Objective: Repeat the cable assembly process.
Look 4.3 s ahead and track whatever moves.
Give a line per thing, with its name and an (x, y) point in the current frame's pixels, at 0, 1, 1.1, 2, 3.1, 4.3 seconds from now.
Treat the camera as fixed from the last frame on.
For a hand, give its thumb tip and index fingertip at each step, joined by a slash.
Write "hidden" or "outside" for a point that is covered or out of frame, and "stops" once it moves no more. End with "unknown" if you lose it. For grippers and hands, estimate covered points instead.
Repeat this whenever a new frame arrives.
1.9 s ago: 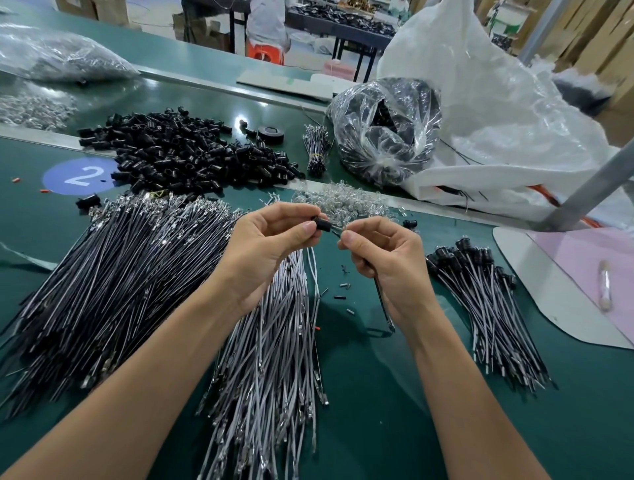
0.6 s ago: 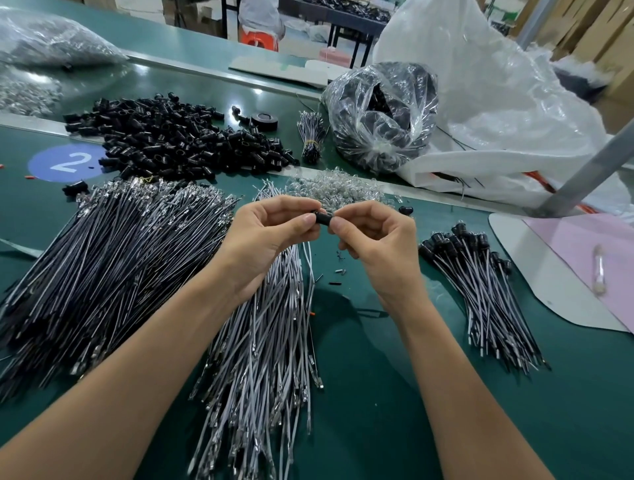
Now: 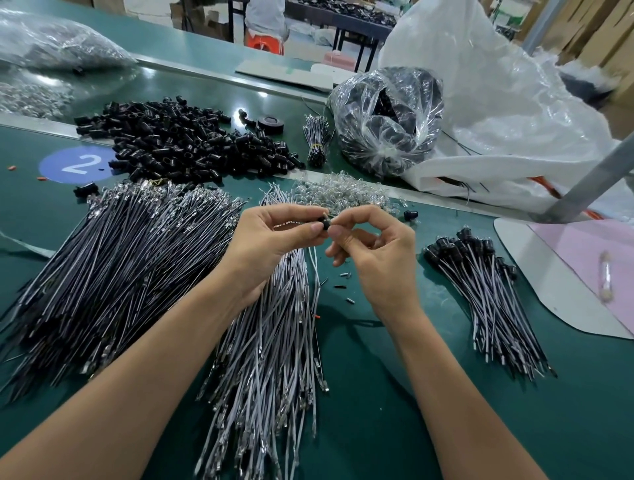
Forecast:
black plastic socket: (324, 223) (306, 208) (307, 209) (327, 226) (346, 217) (323, 224)
black and gray wire pair: (355, 249) (338, 252) (338, 253) (345, 276) (286, 201) (335, 271)
left hand: (323, 231)/(327, 214) (295, 210)/(293, 202) (296, 211)/(295, 203) (318, 224)/(314, 217) (238, 189)/(242, 187) (325, 216)/(327, 206)
right hand: (329, 230)/(335, 226) (334, 230)/(336, 232) (332, 232)/(333, 233) (321, 236)/(336, 216) (341, 225)/(351, 221) (316, 235)/(322, 206)

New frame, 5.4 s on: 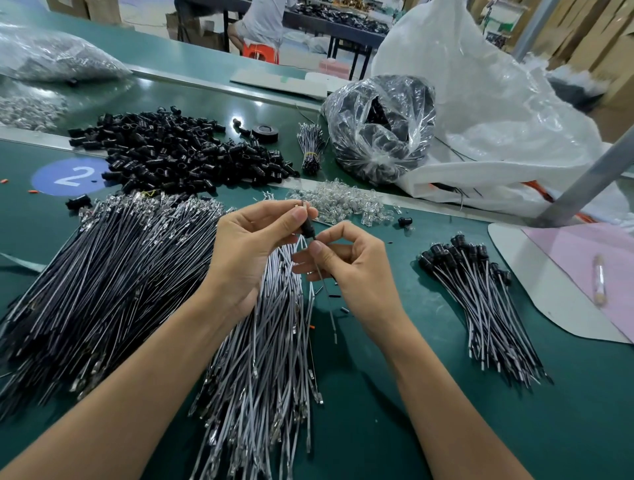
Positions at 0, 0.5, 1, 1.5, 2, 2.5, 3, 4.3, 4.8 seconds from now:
black plastic socket: (307, 230) (309, 230) (308, 231) (308, 231) (305, 231) (306, 234) (309, 232) (316, 205) (296, 217)
black and gray wire pair: (323, 285) (320, 284) (319, 285) (319, 285) (316, 286) (317, 287) (316, 289) (323, 295) (252, 290)
left hand: (305, 217)/(309, 209) (310, 219)/(314, 210) (306, 219)/(316, 210) (306, 219)/(315, 209) (303, 220)/(311, 212) (308, 222)/(312, 217) (310, 219)/(311, 213) (321, 224)/(330, 208) (302, 222)/(302, 218)
right hand: (309, 244)/(315, 248) (312, 245)/(317, 249) (312, 247)/(314, 249) (315, 249)/(313, 249) (310, 247)/(313, 249) (298, 248)/(297, 237) (302, 244)/(300, 245) (306, 244)/(302, 249) (379, 244)/(362, 228)

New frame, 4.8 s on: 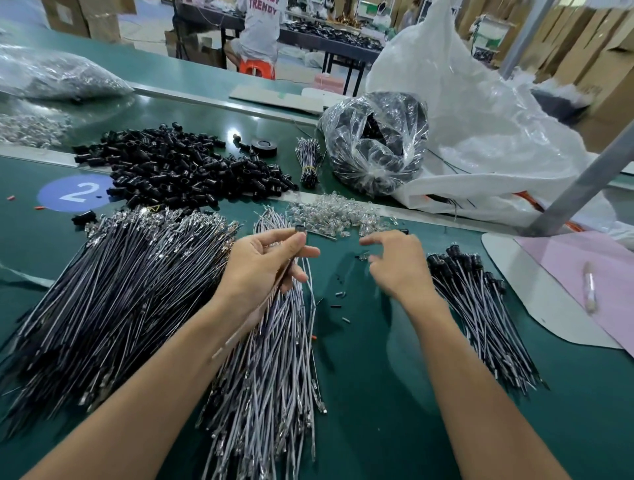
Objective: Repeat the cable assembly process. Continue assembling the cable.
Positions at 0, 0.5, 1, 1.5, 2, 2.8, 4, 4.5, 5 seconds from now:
black plastic socket: (300, 233) (325, 249) (328, 256) (330, 261) (332, 267) (523, 254) (508, 287) stops
black and gray wire pair: (260, 302) (296, 275) (302, 284) (308, 274) (310, 278) (517, 307) (527, 340) stops
small clear bulb: hidden (342, 232) (336, 250) (338, 258) (338, 264) hidden hidden hidden hidden
gray wire: hidden hidden hidden hidden hidden hidden (271, 238) (339, 265) (330, 275)
left hand: (303, 236)/(303, 232) (329, 259)/(324, 249) (333, 267)/(330, 255) (330, 272)/(329, 261) (332, 275)/(333, 264) (255, 218)/(250, 236) (276, 212)/(272, 216) (232, 258)/(214, 257) (220, 269)/(217, 267)
right hand: (377, 255)/(360, 239) (341, 244)/(340, 234) (335, 254)/(336, 239) (336, 260)/(333, 249) (333, 264)/(329, 254) (501, 239)/(500, 252) (289, 253)/(277, 244) (338, 238)/(328, 231) (332, 241)/(319, 238)

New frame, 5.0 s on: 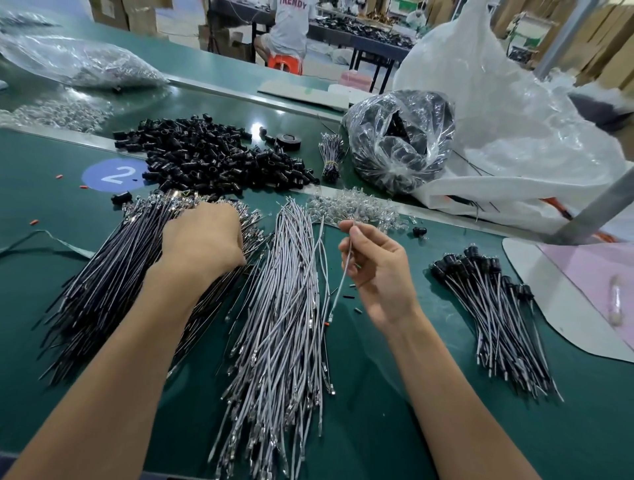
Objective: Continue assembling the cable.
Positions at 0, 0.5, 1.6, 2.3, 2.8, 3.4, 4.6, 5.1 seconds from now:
gray wire: (346, 265) (343, 267) (346, 275) (349, 255) (344, 221) (345, 228) stops
black wire: hidden (257, 175) (339, 280) (348, 261) (340, 219) (343, 234) stops
black plastic socket: hidden hidden hidden hidden (316, 228) (302, 211) (308, 217) (312, 222)
left hand: (241, 253)/(239, 250) (253, 193)/(257, 186) (343, 262)/(355, 250) (229, 187)/(244, 181) (318, 241)/(331, 224) (303, 222)/(308, 202) (305, 228)/(314, 206) (308, 231)/(317, 210)
right hand: (349, 232)/(337, 228) (345, 232)/(335, 228) (350, 233)/(346, 234) (351, 229)/(345, 232) (346, 231)/(349, 226) (348, 242)/(358, 236) stops

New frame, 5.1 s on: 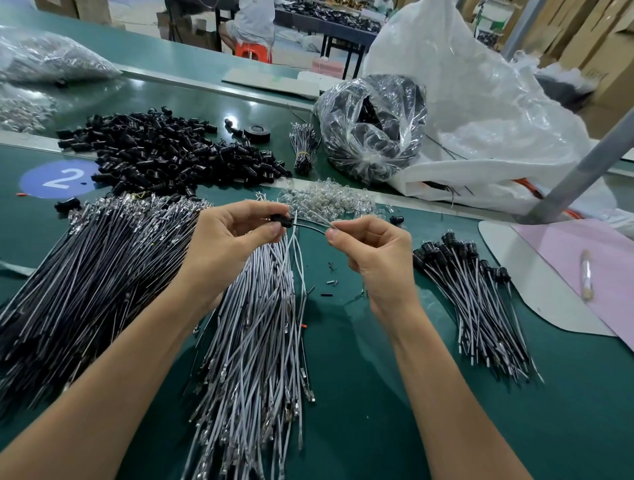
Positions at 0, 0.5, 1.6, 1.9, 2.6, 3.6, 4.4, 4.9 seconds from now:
gray wire: (319, 224) (314, 224) (317, 225) (317, 224) (315, 223) (316, 287) (373, 256) (327, 306)
black wire: (317, 230) (311, 236) (314, 231) (314, 231) (312, 234) (321, 248) (376, 251) (322, 310)
black plastic socket: (281, 220) (294, 229) (283, 225) (282, 224) (292, 230) (307, 241) (404, 210) (303, 249)
left hand: (278, 230)/(286, 207) (294, 236)/(293, 218) (277, 219)/(282, 219) (276, 218)/(281, 218) (289, 235)/(290, 218) (299, 239)/(302, 232) (295, 233)/(303, 223) (304, 240)/(313, 237)
right hand: (325, 235)/(332, 231) (316, 239)/(323, 235) (326, 237)/(325, 238) (325, 238)/(324, 240) (324, 240)/(323, 242) (307, 249)/(311, 237) (405, 205)/(390, 202) (300, 254)/(302, 212)

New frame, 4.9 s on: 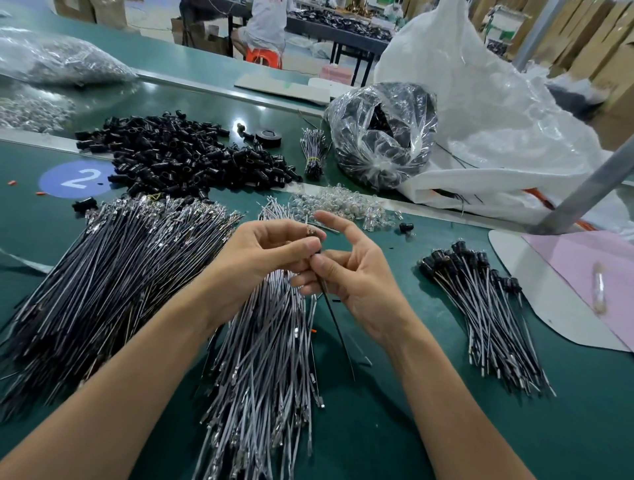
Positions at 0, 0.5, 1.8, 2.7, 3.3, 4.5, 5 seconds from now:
gray wire: (338, 312) (334, 295) (330, 288) (330, 292) (334, 297) stops
black wire: (333, 315) (329, 298) (322, 290) (326, 295) stops
black plastic socket: (315, 253) (306, 246) (305, 238) stops
left hand: (317, 245)/(326, 242) (309, 233)/(316, 224) (290, 216)/(301, 208) (301, 223)/(303, 221) (295, 223)/(302, 218) (300, 224)/(311, 220) (302, 224)/(309, 216)
right hand: (312, 258)/(314, 217) (307, 261)/(298, 263) (307, 254)/(308, 261) stops

